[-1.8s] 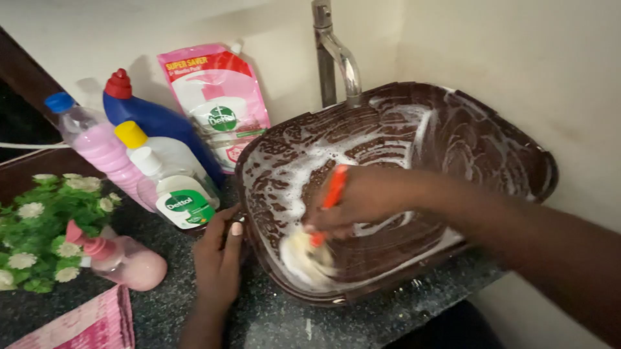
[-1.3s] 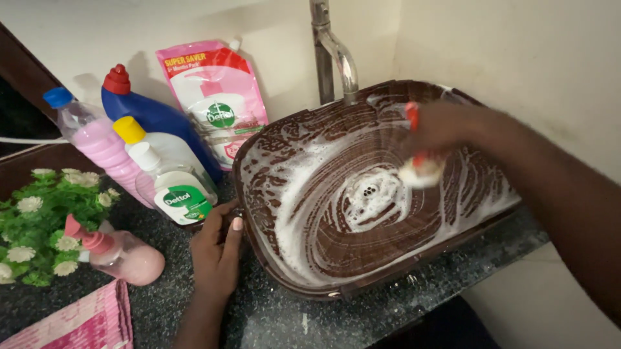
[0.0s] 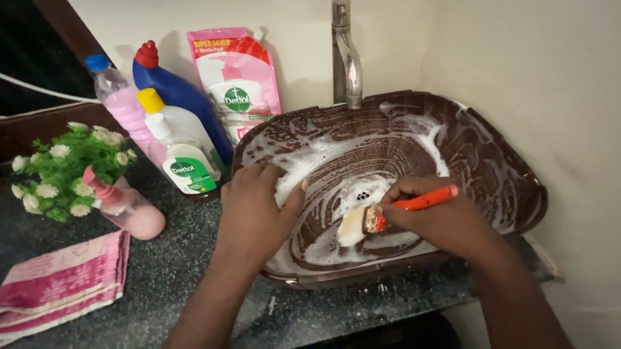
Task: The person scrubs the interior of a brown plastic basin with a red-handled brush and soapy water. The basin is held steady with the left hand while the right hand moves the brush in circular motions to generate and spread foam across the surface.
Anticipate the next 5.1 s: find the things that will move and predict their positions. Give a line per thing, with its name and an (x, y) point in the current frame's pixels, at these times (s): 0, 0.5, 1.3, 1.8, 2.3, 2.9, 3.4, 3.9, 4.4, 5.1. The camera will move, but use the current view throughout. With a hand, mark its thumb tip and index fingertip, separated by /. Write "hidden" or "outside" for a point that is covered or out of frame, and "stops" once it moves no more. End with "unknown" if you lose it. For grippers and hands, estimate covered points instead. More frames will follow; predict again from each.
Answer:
red-handled brush: (393, 210) (386, 214) (467, 176) (451, 150) (409, 166) (420, 163) (416, 158) (418, 152) (360, 157) (301, 181)
left hand: (300, 187)/(282, 176) (298, 188)/(278, 175) (302, 189)/(285, 173) (321, 218)/(310, 165) (324, 245)/(295, 144) (310, 225)/(280, 146) (304, 213)/(289, 182) (304, 208)/(285, 166) (298, 200)/(278, 172) (296, 191)/(271, 144)
right hand: (384, 210)/(389, 210) (379, 225)/(379, 211) (453, 180)/(453, 174) (442, 155)/(446, 152) (401, 176)/(403, 163) (413, 168)/(420, 157) (411, 168)/(418, 149) (409, 158)/(422, 154) (362, 157)/(362, 148) (310, 195)/(303, 181)

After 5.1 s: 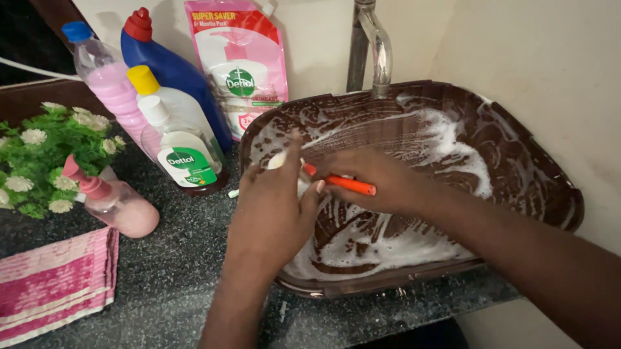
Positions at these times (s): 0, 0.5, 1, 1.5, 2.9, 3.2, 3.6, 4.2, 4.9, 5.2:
red-handled brush: (320, 175) (425, 121) (311, 157) (378, 118) (329, 138) (310, 142) (305, 149) (289, 176) (301, 163) (331, 143)
left hand: (317, 188)/(289, 134) (309, 183)/(266, 123) (311, 185)/(268, 125) (324, 189)/(289, 135) (275, 154)/(240, 120) (250, 150)/(238, 126) (247, 150)/(232, 128) (241, 148)/(245, 133) (261, 147)/(259, 136) (259, 149)/(258, 139)
right hand: (330, 191)/(321, 176) (411, 151)/(416, 137) (314, 173)/(310, 157) (375, 153)/(377, 144) (323, 158)/(321, 145) (308, 163)/(294, 149) (312, 174)/(294, 160) (300, 194)/(286, 182) (306, 181)/(307, 174) (335, 175)/(334, 166)

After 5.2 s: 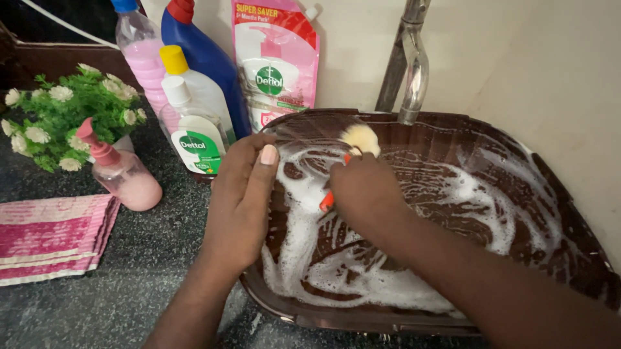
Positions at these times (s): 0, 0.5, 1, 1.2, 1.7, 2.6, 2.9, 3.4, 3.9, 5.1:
red-handled brush: (347, 160) (365, 150) (310, 177) (315, 181) (314, 169) (317, 210) (319, 198) (333, 228) (322, 218) (355, 224)
left hand: (268, 152)/(271, 142) (267, 153)/(272, 143) (242, 146)/(258, 136) (220, 145)/(256, 138) (212, 150)/(247, 142) (176, 155)/(246, 142) (166, 158)/(243, 143) (204, 150)/(258, 154) (202, 149)/(263, 155) (272, 155)/(275, 168)
right hand: (344, 193)/(345, 184) (358, 181)/(361, 176) (306, 188)/(293, 184) (314, 189)/(300, 190) (317, 184)/(304, 180) (318, 227)/(305, 228) (323, 219)/(309, 223) (333, 242)/(318, 245) (330, 236)/(316, 241) (357, 239)/(342, 246)

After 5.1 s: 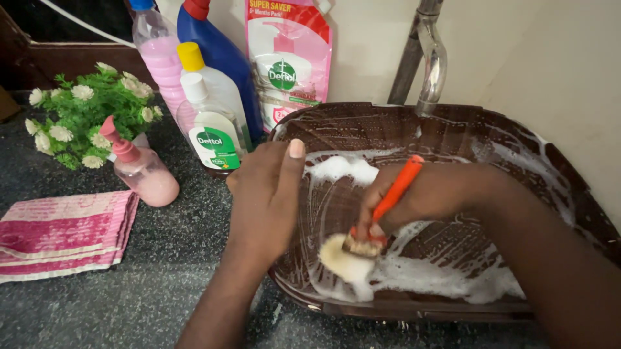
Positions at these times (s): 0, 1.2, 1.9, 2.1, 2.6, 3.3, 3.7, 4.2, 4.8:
red-handled brush: (376, 215) (350, 173) (338, 172) (343, 169) (410, 146) (319, 170) (394, 143) (496, 175) (443, 134)
left hand: (295, 147)/(296, 161) (304, 153)/(301, 153) (290, 147)/(301, 150) (289, 147)/(298, 153) (291, 146)/(297, 154) (286, 145)/(289, 134) (296, 148)/(297, 136) (302, 153)/(301, 143) (299, 151)/(297, 143)
right hand: (377, 230)/(362, 236) (356, 193)/(344, 175) (331, 188)/(319, 187) (346, 185)/(337, 169) (404, 166)/(407, 164) (326, 188)/(316, 173) (390, 170)/(394, 157) (457, 168)/(458, 166) (423, 147)/(426, 147)

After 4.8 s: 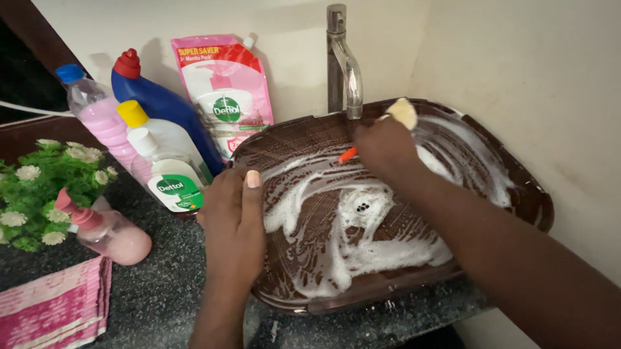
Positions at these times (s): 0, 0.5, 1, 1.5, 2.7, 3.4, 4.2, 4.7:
red-handled brush: (381, 129) (434, 151) (433, 203) (425, 200) (435, 197) (313, 184) (320, 196) (357, 209)
left hand: (252, 178)/(250, 171) (246, 177)/(246, 168) (245, 178)/(252, 179) (271, 188)/(257, 188) (269, 187)/(259, 190) (261, 182)/(258, 181) (231, 180)/(249, 178) (234, 178)/(247, 183)
right hand: (368, 144)/(371, 143) (399, 148)/(403, 149) (409, 195)/(424, 219) (409, 193)/(410, 207) (415, 190)/(434, 201) (304, 180)/(301, 192) (311, 200)/(316, 212) (339, 215)/(346, 224)

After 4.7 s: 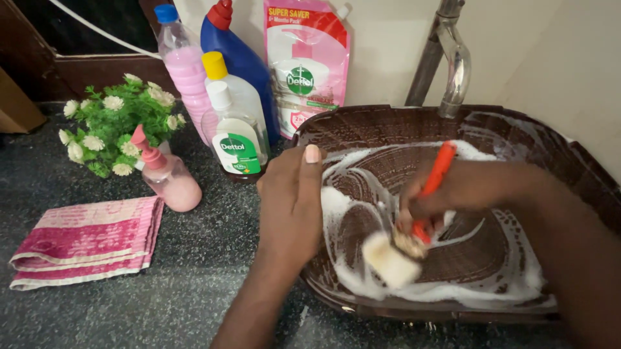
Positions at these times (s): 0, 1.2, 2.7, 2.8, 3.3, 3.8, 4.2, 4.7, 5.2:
red-handled brush: (422, 215) (373, 189) (402, 165) (374, 164) (364, 208) (365, 212) (359, 202) (344, 178) (369, 168)
left hand: (309, 151)/(316, 160) (301, 151)/(315, 161) (305, 152)/(314, 163) (303, 154)/(315, 160) (252, 155)/(304, 155) (244, 157)/(299, 156) (214, 164)/(288, 158) (224, 162)/(292, 160) (255, 151)/(300, 157)
right hand: (401, 218)/(403, 228) (372, 211)/(360, 210) (391, 177)/(401, 172) (369, 181)/(365, 168) (367, 226)/(355, 226) (358, 217)/(354, 232) (348, 216)/(340, 223) (334, 189)/(324, 188) (365, 194)/(369, 180)

